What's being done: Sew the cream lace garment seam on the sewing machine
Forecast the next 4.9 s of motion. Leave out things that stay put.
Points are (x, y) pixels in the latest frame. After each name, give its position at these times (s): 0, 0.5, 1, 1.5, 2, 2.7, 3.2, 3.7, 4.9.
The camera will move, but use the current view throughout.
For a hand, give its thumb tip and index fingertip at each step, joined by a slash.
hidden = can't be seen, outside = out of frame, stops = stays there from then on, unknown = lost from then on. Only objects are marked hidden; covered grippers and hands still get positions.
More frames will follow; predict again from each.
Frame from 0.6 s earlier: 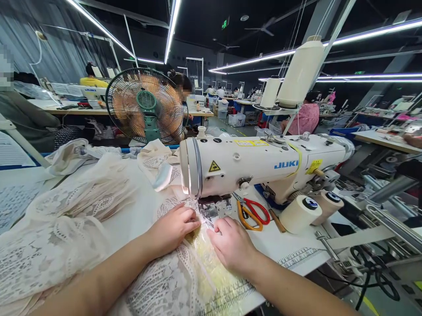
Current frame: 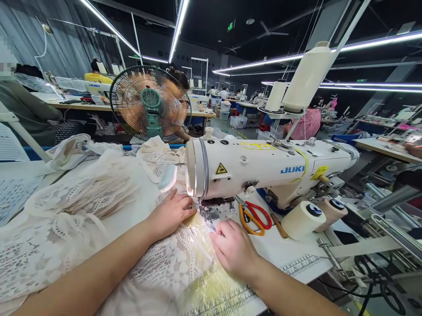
cream lace bra: (168, 246) (172, 252) (174, 255) (183, 249) (184, 248) (185, 242) (189, 237) (187, 232) (186, 213)
left hand: (181, 211)/(195, 211) (188, 231)/(188, 238) (185, 219)/(188, 224) (181, 239)/(192, 233) (186, 230)/(194, 224) (185, 226)/(191, 227) (193, 264)/(190, 218) (183, 259)/(182, 209) (182, 224)/(180, 197)
right hand: (217, 240)/(219, 247) (223, 237)/(215, 233) (194, 268)/(192, 272) (210, 265)/(207, 265) (211, 253)/(213, 258) (212, 247)/(208, 247) (209, 238)/(211, 237) (214, 249)/(213, 248) (222, 258)/(205, 226)

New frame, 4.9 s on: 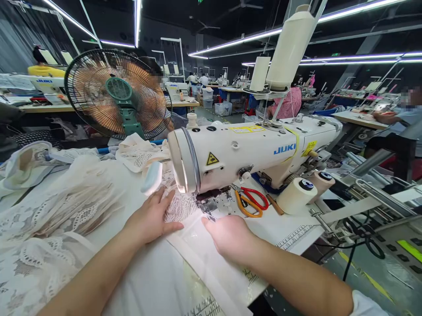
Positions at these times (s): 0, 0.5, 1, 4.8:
cream lace bra: (181, 211) (180, 212) (179, 211) (168, 191)
left hand: (179, 222)/(173, 195) (178, 218)/(169, 192) (199, 249)/(192, 228) (188, 238)/(202, 235)

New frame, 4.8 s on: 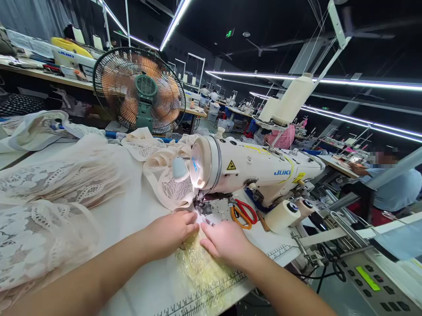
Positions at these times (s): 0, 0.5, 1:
left hand: (183, 234)/(196, 234) (181, 227)/(193, 224) (179, 222)/(191, 222)

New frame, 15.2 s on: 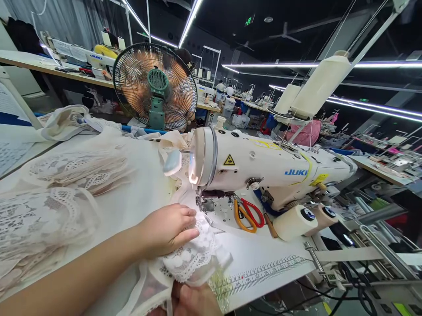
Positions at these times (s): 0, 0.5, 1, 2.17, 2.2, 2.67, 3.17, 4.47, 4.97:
cream lace bra: (185, 259) (183, 256) (176, 249) (163, 257) (163, 256) (164, 255) (162, 252) (156, 238) (166, 263)
left hand: (197, 229)/(195, 230) (197, 231)/(193, 223) (191, 232)/(190, 210) (190, 248)/(191, 250) (190, 245)/(190, 249) (186, 239)/(193, 235) unknown

